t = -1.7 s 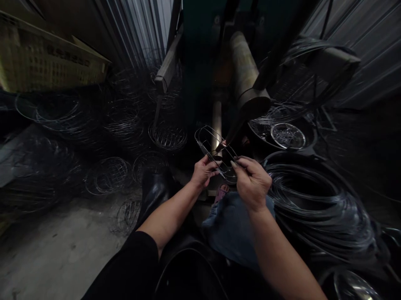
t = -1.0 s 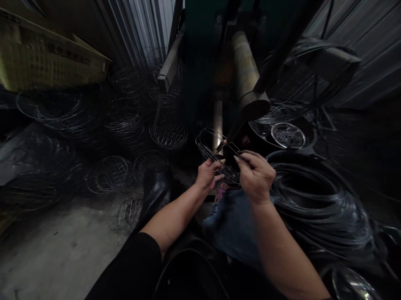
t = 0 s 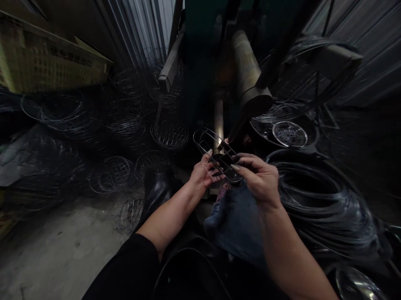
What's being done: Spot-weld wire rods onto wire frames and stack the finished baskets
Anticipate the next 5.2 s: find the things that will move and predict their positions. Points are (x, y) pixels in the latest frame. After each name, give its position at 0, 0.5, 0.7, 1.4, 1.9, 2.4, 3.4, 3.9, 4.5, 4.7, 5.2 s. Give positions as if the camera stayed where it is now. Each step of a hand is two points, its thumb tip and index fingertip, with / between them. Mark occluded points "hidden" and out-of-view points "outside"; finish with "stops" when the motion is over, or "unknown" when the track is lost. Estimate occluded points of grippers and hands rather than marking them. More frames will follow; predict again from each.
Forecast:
round wire basket: (218, 156) (219, 155) (220, 156) (225, 163) (220, 157) (220, 158) (221, 157) (220, 162) (218, 157) stops
left hand: (212, 151)/(215, 155) (211, 146)/(218, 157) (211, 145)/(219, 157) (226, 176)/(217, 155) (223, 168)/(211, 147) (223, 172)/(210, 150) (220, 162)/(212, 150) (216, 163)/(212, 159) (214, 160)/(209, 157) (215, 161)/(209, 153) (216, 158)/(211, 154)
right hand: (235, 166)/(236, 165) (235, 155)/(235, 156) (236, 152)/(237, 154) (241, 174)/(239, 173) (234, 154)/(232, 156) (238, 164)/(238, 162) (235, 158)/(233, 158) (240, 173)/(238, 171) (236, 168)/(234, 166) (238, 171)/(236, 171) (242, 166)/(239, 165)

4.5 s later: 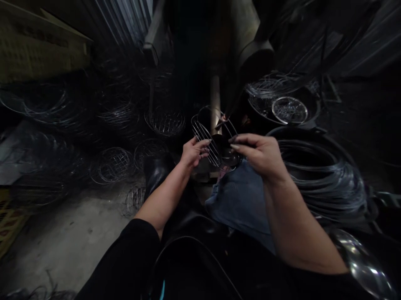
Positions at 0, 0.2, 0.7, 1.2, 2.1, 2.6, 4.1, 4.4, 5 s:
round wire basket: (215, 137) (216, 138) (217, 137) (218, 137) (221, 141) (219, 138) (224, 139) (223, 146) (219, 140)
left hand: (211, 141)/(206, 139) (212, 142)/(205, 135) (213, 139)/(208, 136) (214, 139)/(210, 138) (209, 136)/(213, 145) (208, 136)/(210, 144) (217, 160)/(216, 142) (218, 158)/(212, 138) (215, 150)/(207, 133)
right hand: (233, 146)/(231, 145) (235, 150)/(233, 149) (239, 143)/(236, 143) (238, 140)/(236, 141) (237, 149)/(241, 140) (233, 150)/(240, 137) (239, 164)/(238, 156) (236, 156)/(237, 146) (230, 141)/(235, 135)

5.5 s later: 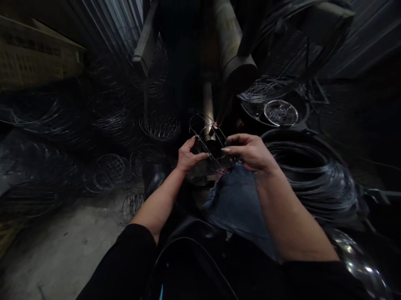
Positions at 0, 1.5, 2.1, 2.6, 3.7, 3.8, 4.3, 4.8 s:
round wire basket: (211, 143) (209, 143) (206, 142) (208, 137) (201, 132) (201, 131) (209, 139) (216, 146)
left hand: (210, 155)/(200, 137) (210, 152)/(199, 139) (207, 150)/(196, 137) (206, 146)/(199, 131) (198, 141)/(190, 122) (198, 140)/(191, 123) (207, 144)/(201, 129) (210, 150)/(204, 138)
right hand: (223, 152)/(227, 144) (227, 147)/(227, 144) (223, 142)/(225, 140) (208, 121)/(218, 120) (207, 118)/(213, 111) (206, 118)/(213, 110) (204, 120)/(210, 112) (209, 120)/(216, 121)

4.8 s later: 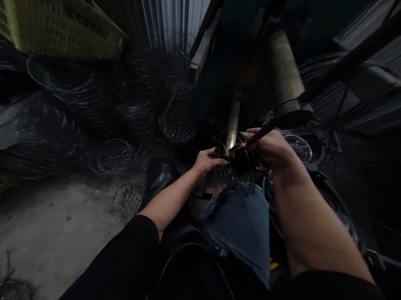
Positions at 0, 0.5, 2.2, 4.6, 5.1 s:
round wire basket: (235, 162) (234, 164) (274, 202) hidden hidden
round wire basket: (115, 156) (115, 156) hidden (113, 158) (131, 149)
left hand: (228, 163)/(222, 150) (228, 164)/(225, 154) (283, 212)/(279, 192) (112, 163)/(115, 160) (107, 157)/(100, 141)
right hand: (239, 136)/(244, 138) (265, 196)/(268, 189) (251, 222)/(263, 206) unknown

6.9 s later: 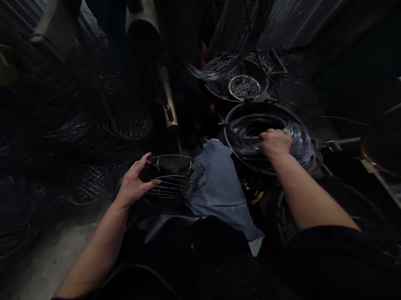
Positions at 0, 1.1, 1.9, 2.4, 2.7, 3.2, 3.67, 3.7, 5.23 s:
round wire basket: (169, 176) (171, 180) (171, 180) (171, 180) (171, 180) (161, 184) (161, 179) (161, 175) (170, 134)
thin wire ring: hidden (275, 195) (261, 155) (248, 176) (165, 170) (149, 180) (150, 175) (149, 170) (164, 122)
left hand: (160, 178)/(150, 153) (231, 214)/(230, 183) (241, 179)/(238, 167) (214, 212)/(214, 202) (138, 199)/(134, 181) (150, 194)/(140, 171) (153, 189)/(143, 165) (150, 185)/(140, 162) (156, 141)/(147, 130)
right hand: (263, 141)/(259, 141) (318, 182)/(313, 180) (274, 173)/(273, 164) (284, 159)/(283, 150) (195, 146)/(193, 133) (152, 188)/(154, 180) (153, 176)/(156, 170) (154, 173)/(156, 166) (182, 116)/(187, 118)

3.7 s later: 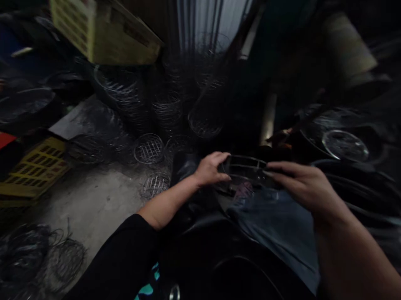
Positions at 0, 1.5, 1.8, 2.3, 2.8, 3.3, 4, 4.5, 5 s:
round wire basket: (246, 177) (271, 149) (272, 147) (271, 147) (268, 150) (277, 153) (270, 149) (272, 151) (269, 149)
thin wire ring: (247, 167) (279, 138) (280, 135) (279, 134) (276, 140) (289, 148) (281, 143) (284, 144) (279, 143)
left hand: (230, 179)/(232, 156) (257, 148)/(253, 135) (259, 145)/(254, 133) (259, 144)/(255, 131) (262, 152)/(256, 134) (280, 158)/(265, 143) (272, 150)/(265, 147) (274, 151)/(266, 150) (264, 139)/(259, 150)
right hand: (268, 173)/(265, 169) (308, 141)/(310, 145) (307, 138)/(310, 141) (308, 135)/(310, 140) (309, 152)/(315, 147) (307, 169)/(310, 169) (298, 153)/(302, 155) (300, 165)/(307, 163) (298, 152)/(293, 153)

